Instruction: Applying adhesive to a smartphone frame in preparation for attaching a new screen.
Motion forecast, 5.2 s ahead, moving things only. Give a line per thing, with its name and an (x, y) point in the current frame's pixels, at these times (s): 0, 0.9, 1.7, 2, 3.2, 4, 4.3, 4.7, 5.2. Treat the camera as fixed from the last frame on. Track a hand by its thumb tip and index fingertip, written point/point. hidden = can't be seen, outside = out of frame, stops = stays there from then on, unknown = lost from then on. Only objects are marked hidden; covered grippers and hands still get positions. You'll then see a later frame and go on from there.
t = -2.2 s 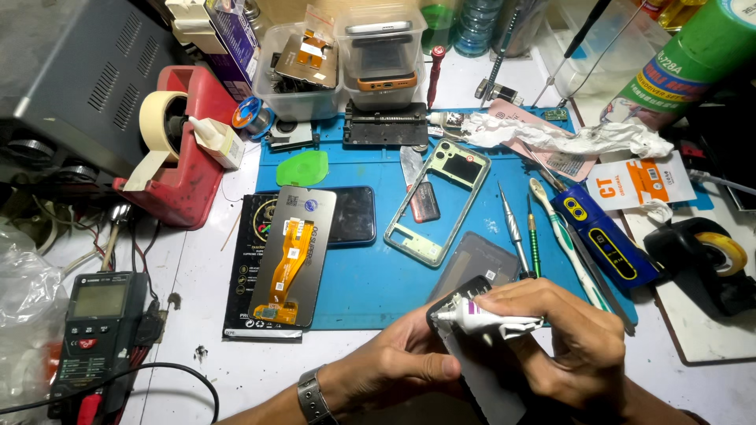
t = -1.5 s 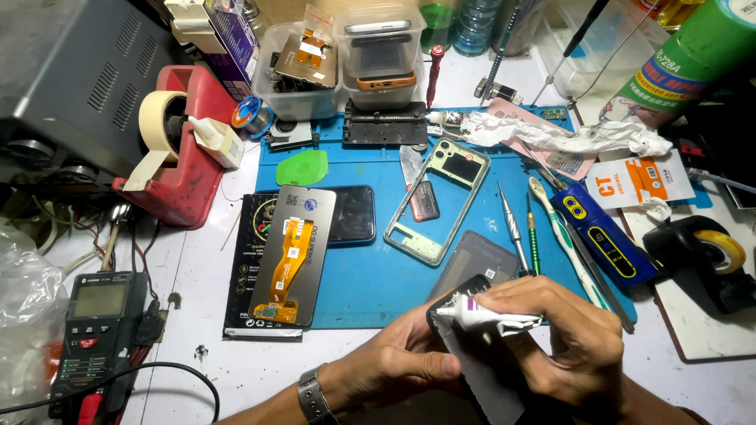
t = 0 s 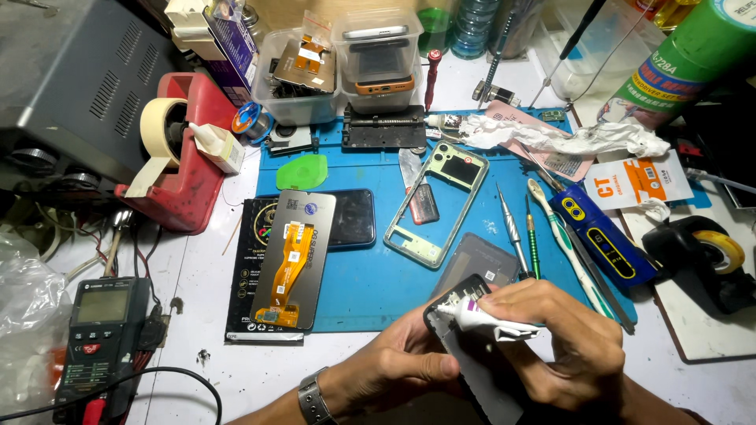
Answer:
black smartphone frame: (480, 358) (480, 359) (480, 359) (479, 359) (493, 358) (495, 359) (496, 360) (497, 360) (497, 369)
white glue tube: (484, 318) (484, 321) (487, 319) (486, 319) (488, 330) (489, 329) (490, 326) (497, 323) (509, 321)
left hand: (460, 364)/(490, 295) (460, 366)/(490, 290) (464, 368)/(495, 294) (463, 374)/(494, 292) (469, 389)/(486, 280) (469, 389)/(487, 282) (469, 389)/(489, 283) (465, 387)/(486, 281) (459, 395)/(499, 307)
right hand: (485, 332)/(490, 313) (485, 337)/(489, 316) (487, 335)/(492, 314) (486, 333)/(490, 313) (499, 342)/(489, 328) (497, 342)/(488, 319) (499, 340)/(492, 317) (504, 336)/(497, 313) (511, 335)/(501, 309)

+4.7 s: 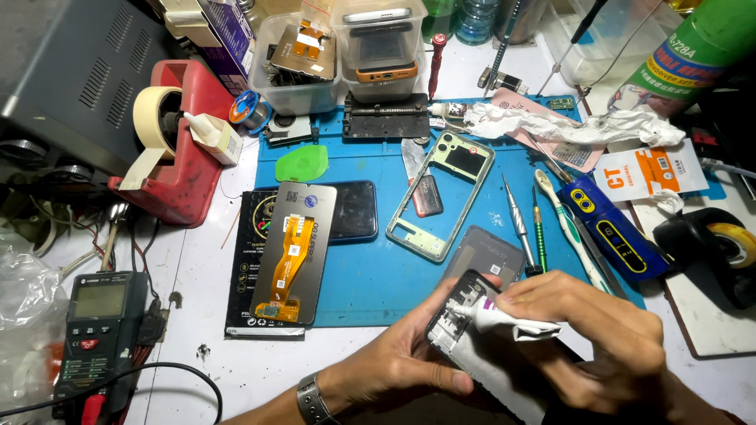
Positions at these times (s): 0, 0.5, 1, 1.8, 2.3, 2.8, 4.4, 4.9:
black smartphone frame: (503, 357) (504, 366) (504, 365) (503, 366) (503, 364) (500, 350) (435, 249) (434, 255)
white glue tube: (503, 319) (517, 317) (507, 326) (509, 324) (511, 321) (573, 199) (539, 189) (539, 189)
left hand: (471, 385)/(492, 274) (464, 394)/(505, 301) (467, 397)/(500, 297) (469, 400)/(500, 297) (467, 397)/(495, 292) (455, 351)/(481, 302) (417, 256)/(393, 206) (350, 290)/(305, 236)
right hand: (511, 333)/(504, 309) (518, 331)/(508, 304) (512, 344)/(504, 314) (509, 344)/(510, 313) (509, 343)/(508, 309) (580, 219)/(576, 198) unknown

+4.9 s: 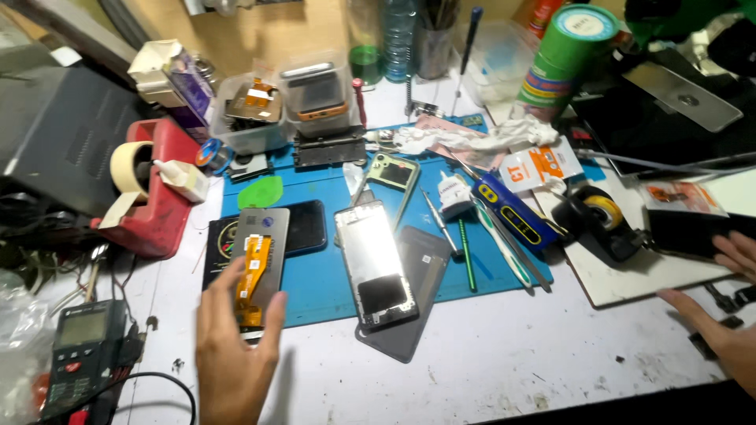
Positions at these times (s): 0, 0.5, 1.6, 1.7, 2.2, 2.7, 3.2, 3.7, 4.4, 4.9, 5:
replacement screen with orange flex cable: (260, 262) (239, 272) (337, 391) (348, 394) (375, 412) outside outside outside (288, 301) (290, 260) (288, 260)
black tape dispenser with yellow tape: (597, 223) (582, 221) (593, 230) (594, 229) (587, 231) stops
left hand: (281, 297)/(240, 258) (260, 320)/(190, 298) (236, 352)/(315, 299) (256, 346)/(341, 302) (302, 351)/(371, 321) (338, 365)/(397, 341) (338, 360)/(398, 338) (339, 357)/(400, 340) (253, 252)/(262, 247) (262, 217)/(254, 206) (258, 220)/(250, 199)
right hand: (663, 300)/(727, 232) (597, 268)/(629, 218) (598, 253)/(623, 230) (617, 242)/(621, 232) (613, 245)/(616, 235) (621, 245)/(627, 248) (632, 278)/(636, 283) (618, 267)/(624, 271) (525, 265)/(531, 239) (310, 230)/(285, 195) (292, 224)/(266, 185)

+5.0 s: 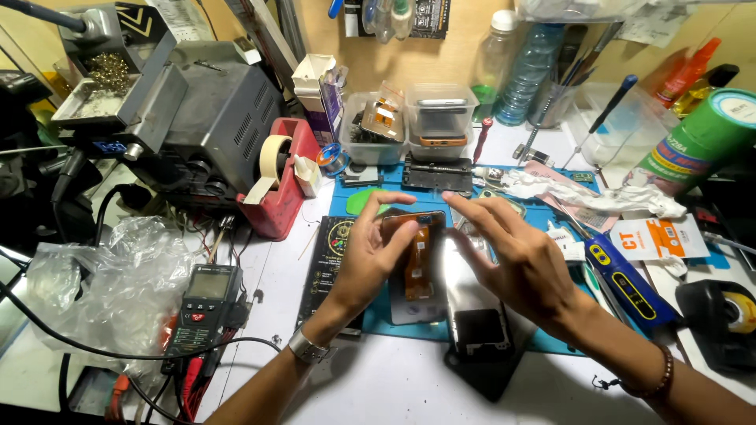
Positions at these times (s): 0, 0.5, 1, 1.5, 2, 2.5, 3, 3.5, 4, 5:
replacement screen with orange flex cable: (417, 267) (413, 268) (414, 271) (414, 269) (413, 269) (407, 268) (406, 270) (402, 272) (398, 271) (401, 265)
left hand: (418, 226)/(415, 205) (395, 214)/(400, 214) (395, 214)/(400, 219) (394, 213)/(396, 219) (394, 214)/(397, 220) (394, 217)/(399, 220) (394, 222)/(398, 218) (385, 223)/(388, 225) (382, 225)/(386, 229) (387, 230)/(389, 233)
right hand: (450, 237)/(444, 198) (431, 236)/(420, 200) (435, 236)/(422, 198) (443, 194)/(422, 162) (424, 197)/(425, 200) (428, 210)/(431, 213) (432, 208)/(433, 211) (424, 216)/(424, 214) (423, 219)/(422, 215) (427, 219)/(429, 222)

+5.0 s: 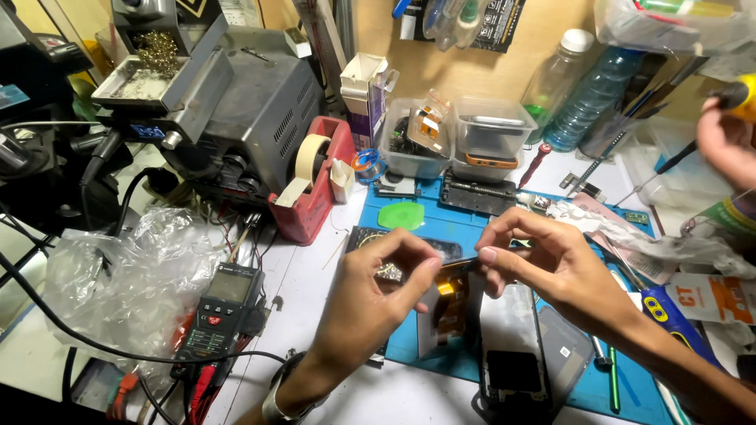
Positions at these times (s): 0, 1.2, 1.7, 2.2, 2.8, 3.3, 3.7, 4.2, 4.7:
replacement screen with orange flex cable: (449, 305) (460, 306) (462, 307) (462, 307) (461, 305) (458, 307) (456, 309) (457, 305) (460, 328)
left hand: (440, 265)/(441, 268) (442, 271)/(442, 277) (441, 271)/(442, 277) (441, 271)/(442, 276) (444, 271)/(442, 277) (443, 273)/(440, 281) (438, 273)/(441, 268) (454, 268)/(464, 280) (459, 278)/(457, 295)
right hand: (482, 256)/(482, 259) (485, 261)/(486, 269) (486, 259)/(486, 269) (484, 260)/(486, 269) (484, 261)/(487, 269) (484, 265)/(489, 273) (484, 263)/(479, 264) (489, 258)/(473, 249) (484, 274)/(469, 253)

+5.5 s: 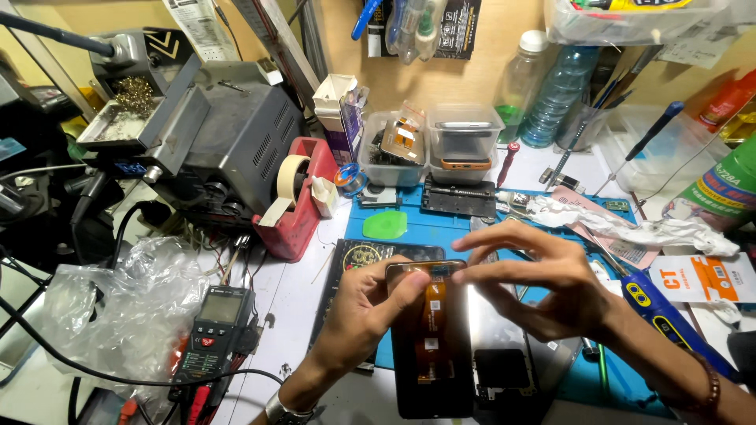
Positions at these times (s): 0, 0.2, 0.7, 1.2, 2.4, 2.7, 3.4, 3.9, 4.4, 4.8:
black smartphone frame: (501, 348) (501, 348) (501, 348) (501, 348) (501, 348) (494, 337) (488, 332) (436, 341) (316, 311) (404, 245)
replacement screen with orange flex cable: (430, 338) (433, 336) (435, 330) (446, 345) (532, 289) (646, 233) (622, 240) (555, 256) (367, 308) (358, 361)
left hand: (421, 275)/(421, 294) (429, 283)/(421, 304) (440, 297)/(445, 290) (453, 314)/(450, 314) (458, 246)/(462, 251) (483, 339)/(457, 289) (471, 327)/(452, 281) (409, 339)/(409, 296) (288, 296)/(299, 260) (368, 226)/(418, 215)
right hand: (488, 279)/(460, 271) (479, 245)/(452, 241) (453, 261)/(446, 267) (446, 275)/(449, 289) (593, 330)/(561, 288) (660, 300)/(642, 239) (637, 296)/(620, 241) (570, 310)/(560, 264) (378, 351)/(376, 304) (449, 366)/(426, 336)

